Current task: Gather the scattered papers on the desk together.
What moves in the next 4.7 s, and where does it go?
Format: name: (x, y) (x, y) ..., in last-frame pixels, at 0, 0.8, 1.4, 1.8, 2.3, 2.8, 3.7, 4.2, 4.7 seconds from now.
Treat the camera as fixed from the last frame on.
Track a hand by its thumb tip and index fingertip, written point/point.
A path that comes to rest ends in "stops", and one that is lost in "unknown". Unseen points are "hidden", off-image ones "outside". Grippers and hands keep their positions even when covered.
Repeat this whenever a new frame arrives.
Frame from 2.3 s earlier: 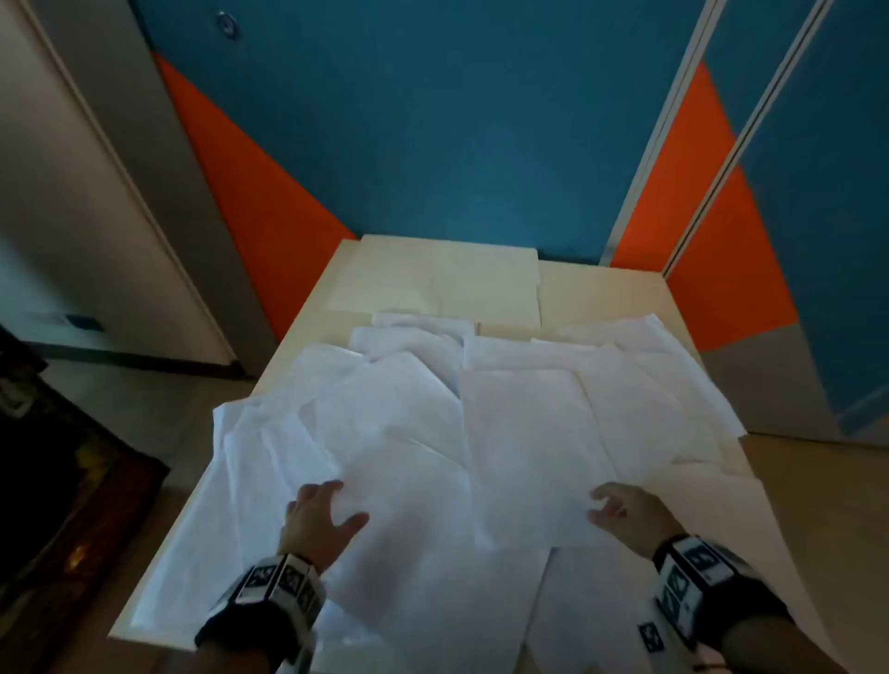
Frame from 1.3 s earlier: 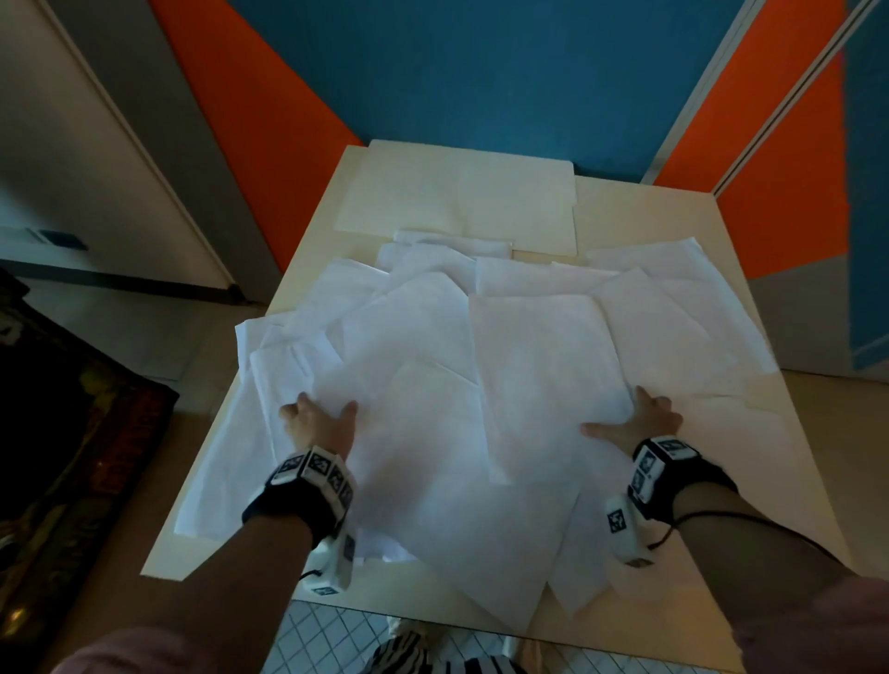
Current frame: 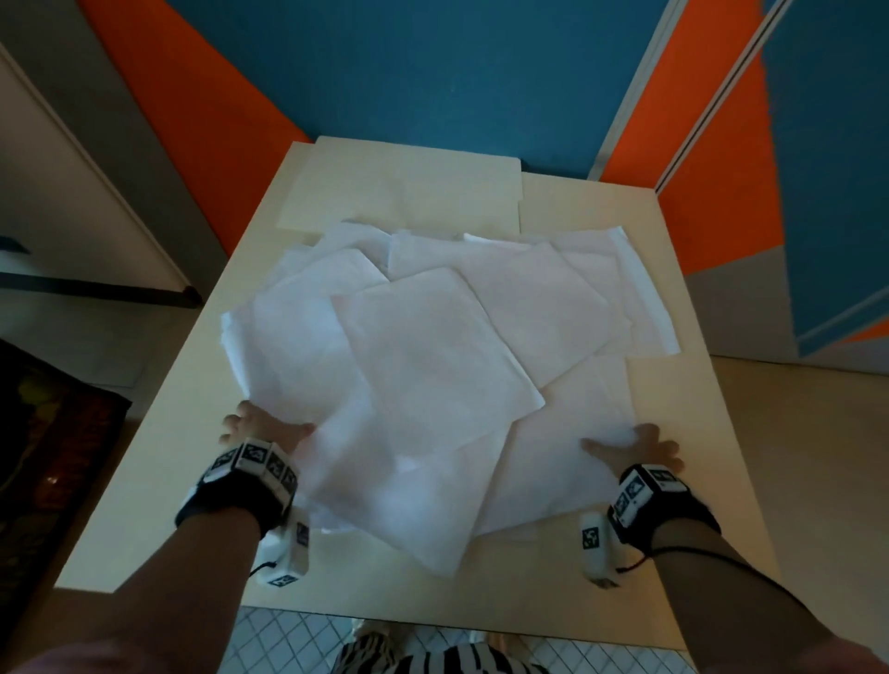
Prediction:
pile of white papers: (438, 382) (427, 368) (411, 376) (417, 378) (408, 378) (421, 385) (432, 388) stops
left hand: (310, 430)/(242, 418) (342, 352)/(335, 343) (339, 389)/(328, 417) (357, 331)/(322, 326) (348, 353)/(321, 328) (357, 339)/(323, 336) (364, 369)/(342, 363) (350, 353)/(331, 373) (357, 379)/(342, 385)
right hand: (581, 447)/(637, 439) (534, 394)/(527, 390) (468, 411)/(491, 388) (468, 401)/(502, 387) (532, 366)/(536, 383) (517, 393)/(515, 382) (530, 391)/(532, 388) (550, 324)/(566, 317) (611, 339)/(619, 344)

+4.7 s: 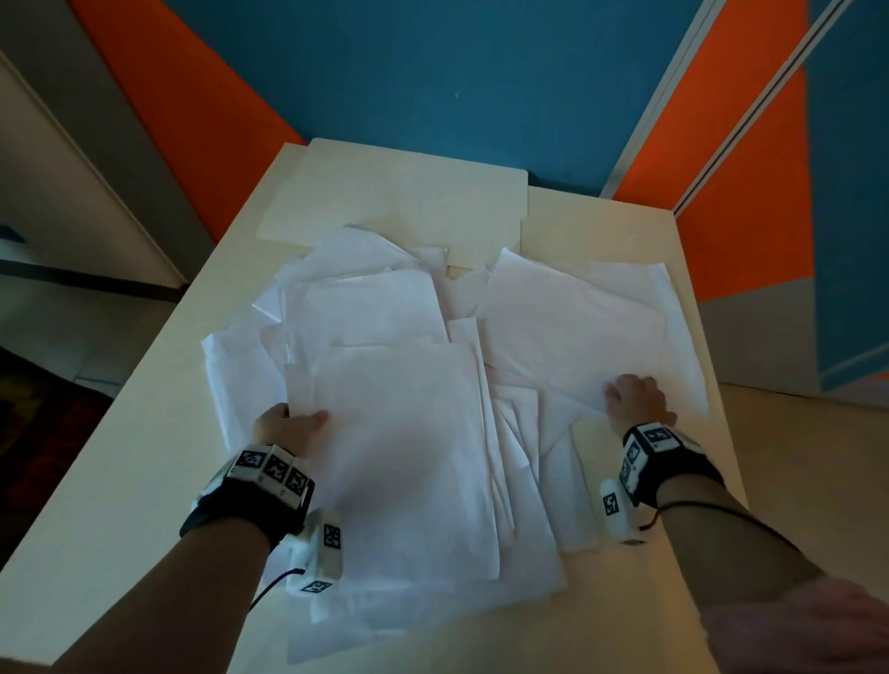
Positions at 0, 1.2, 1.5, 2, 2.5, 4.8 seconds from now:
pile of white papers: (406, 431) (395, 426) (394, 433) (435, 431) (413, 435) (418, 426)
left hand: (324, 414)/(309, 418) (301, 415)/(297, 407) (313, 418)/(316, 411) (370, 397)/(350, 387) (268, 417)/(243, 417) (346, 445)/(315, 438)
right hand: (612, 384)/(621, 388) (566, 387)/(603, 352) (565, 389)/(604, 351) (519, 373)/(553, 369) (509, 403)/(528, 412) (558, 544)/(599, 564)

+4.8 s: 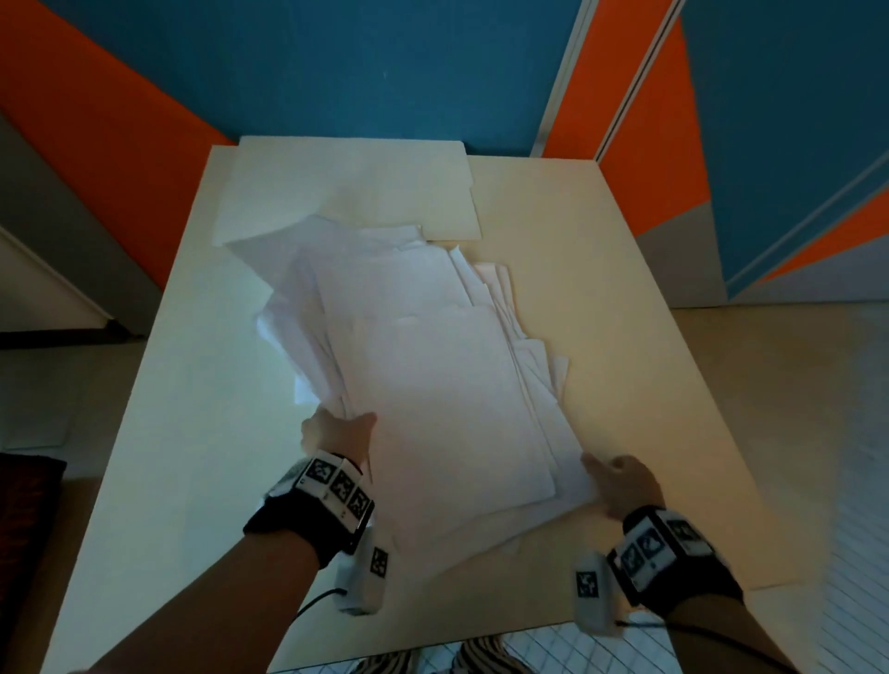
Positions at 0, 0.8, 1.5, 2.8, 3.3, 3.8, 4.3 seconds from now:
pile of white papers: (431, 389) (437, 386) (446, 376) (430, 367) (420, 373) (425, 359) (428, 358)
left hand: (370, 421)/(334, 426) (318, 280)/(267, 263) (316, 280)/(293, 277) (352, 408)/(353, 427) (320, 402)/(326, 417) (314, 407)/(321, 417) (354, 395)/(342, 406)
right hand: (575, 455)/(608, 465) (546, 449)/(592, 462) (566, 394)/(591, 374) (508, 307)/(511, 299) (515, 319)/(515, 323) (553, 351)/(553, 358) (553, 352)/(555, 357)

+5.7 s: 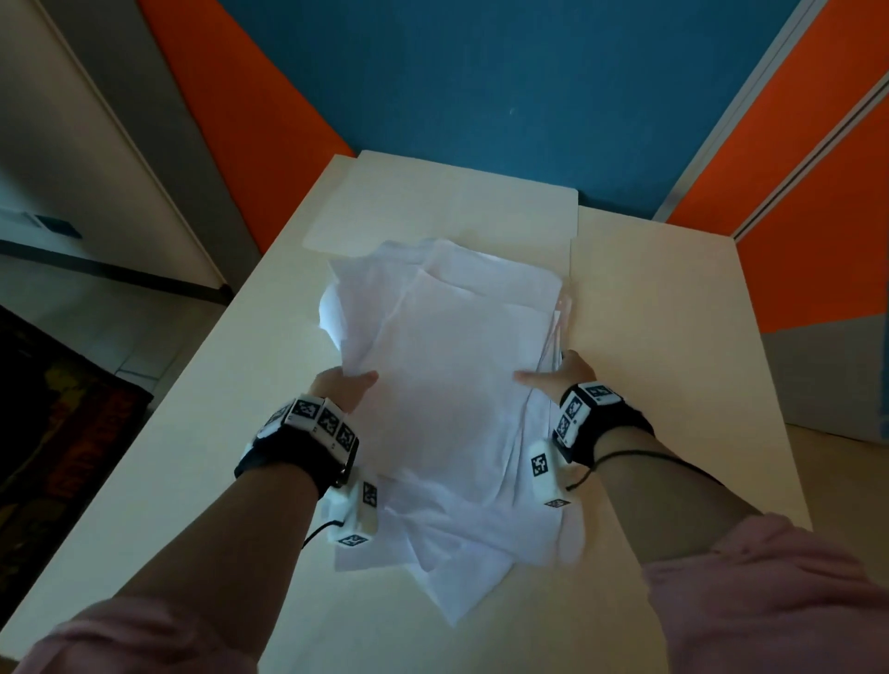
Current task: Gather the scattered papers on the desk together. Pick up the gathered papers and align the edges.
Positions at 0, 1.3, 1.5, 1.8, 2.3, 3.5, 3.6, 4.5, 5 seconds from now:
pile of white papers: (451, 410) (444, 430) (443, 427) (431, 416) (507, 118) (512, 179) (504, 211) (504, 399) (536, 436)
white paper sheet: hidden hidden hidden hidden hidden hidden hidden (367, 306) (403, 329)
left hand: (373, 373)/(351, 384) (380, 401)/(361, 403) (390, 412)/(367, 407) (370, 423)/(357, 405) (388, 255)/(383, 230) (410, 281)/(397, 233) (415, 280)/(390, 260) (444, 360)/(423, 349) (388, 315)/(380, 315)
right hand: (510, 367)/(558, 362) (519, 410)/(550, 396) (509, 410)/(531, 389) (503, 414)/(541, 403) (610, 263)/(648, 262) (560, 298)/(610, 293) (570, 310)/(618, 292) (564, 404)/(580, 393) (597, 451)/(624, 447)

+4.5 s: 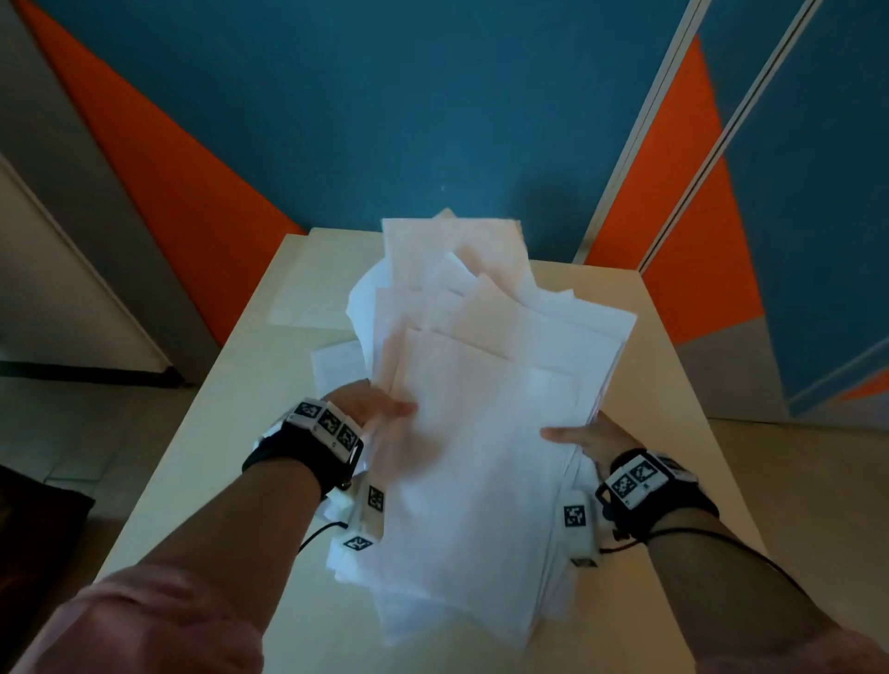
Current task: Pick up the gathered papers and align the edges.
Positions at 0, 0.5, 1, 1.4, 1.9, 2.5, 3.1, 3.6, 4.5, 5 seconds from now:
pile of white papers: (479, 438) (511, 467) (514, 471) (541, 479) (522, 485) (481, 485) (472, 486) (469, 469) (477, 487) (469, 491)
white paper sheet: (344, 372) (378, 388) (386, 416) (399, 420) (399, 323) (481, 470) (472, 469) (464, 450) (461, 469) (455, 463)
left hand: (422, 411)/(399, 404) (361, 378)/(352, 378) (379, 410)/(344, 381) (389, 402)/(359, 371) (362, 335)/(345, 338) (411, 451)/(383, 429) (386, 407)/(371, 409) (342, 384)/(327, 394) (368, 484)/(362, 498) (365, 491)/(357, 478)
right hand: (531, 433)/(542, 421) (565, 470)/(587, 463) (576, 480)/(582, 467) (593, 489)/(605, 491) (584, 486)/(594, 478) (588, 436)/(591, 448) (584, 421)/(591, 425) (564, 392)/(556, 399) (609, 533)/(619, 561) (618, 531)/(608, 536)

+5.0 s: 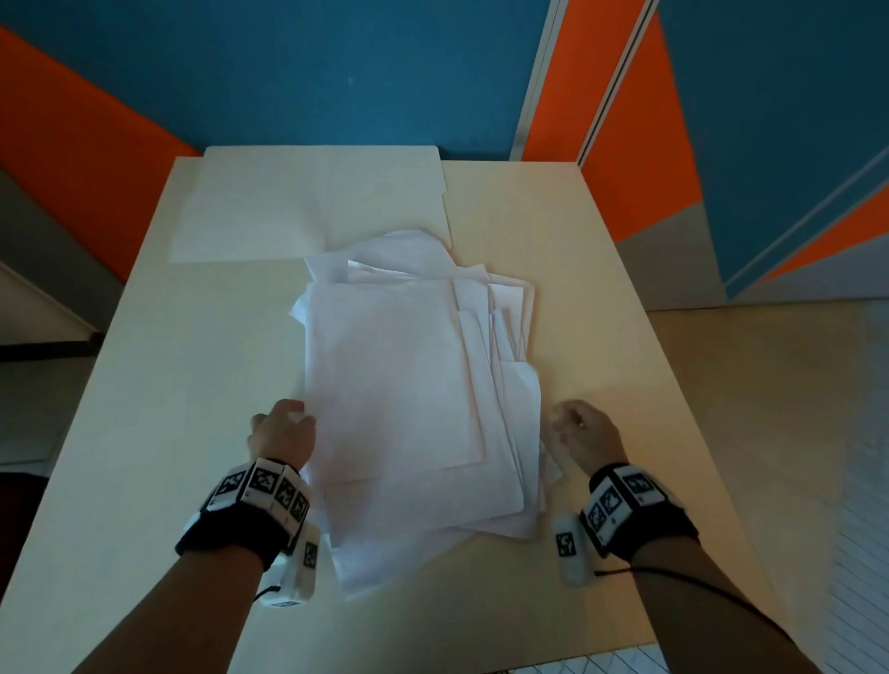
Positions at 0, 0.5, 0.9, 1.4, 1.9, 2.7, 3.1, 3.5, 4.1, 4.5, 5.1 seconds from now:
white paper sheet: (522, 424) (539, 389) (520, 287) (417, 391) (406, 377) (409, 377) (411, 377) (413, 392) (403, 364) (421, 379) (405, 391)
left hand: (305, 418)/(297, 409) (323, 401)/(309, 416) (320, 400)/(311, 409) (303, 370)/(305, 368) (309, 317)/(305, 324) (312, 258)/(298, 259) (374, 253)/(369, 241) (346, 294)/(336, 269) (281, 306)/(261, 300) (328, 328)/(319, 327) (300, 351)/(288, 382)
right hand: (555, 416)/(546, 422) (602, 338)/(597, 342) (576, 366)/(590, 364) (534, 383)/(572, 370) (497, 320)/(498, 311) (493, 319)/(500, 329) (489, 318)/(491, 292) (546, 465)/(579, 476) (525, 412)/(570, 418) (486, 435)/(513, 438) (495, 342)/(510, 328)

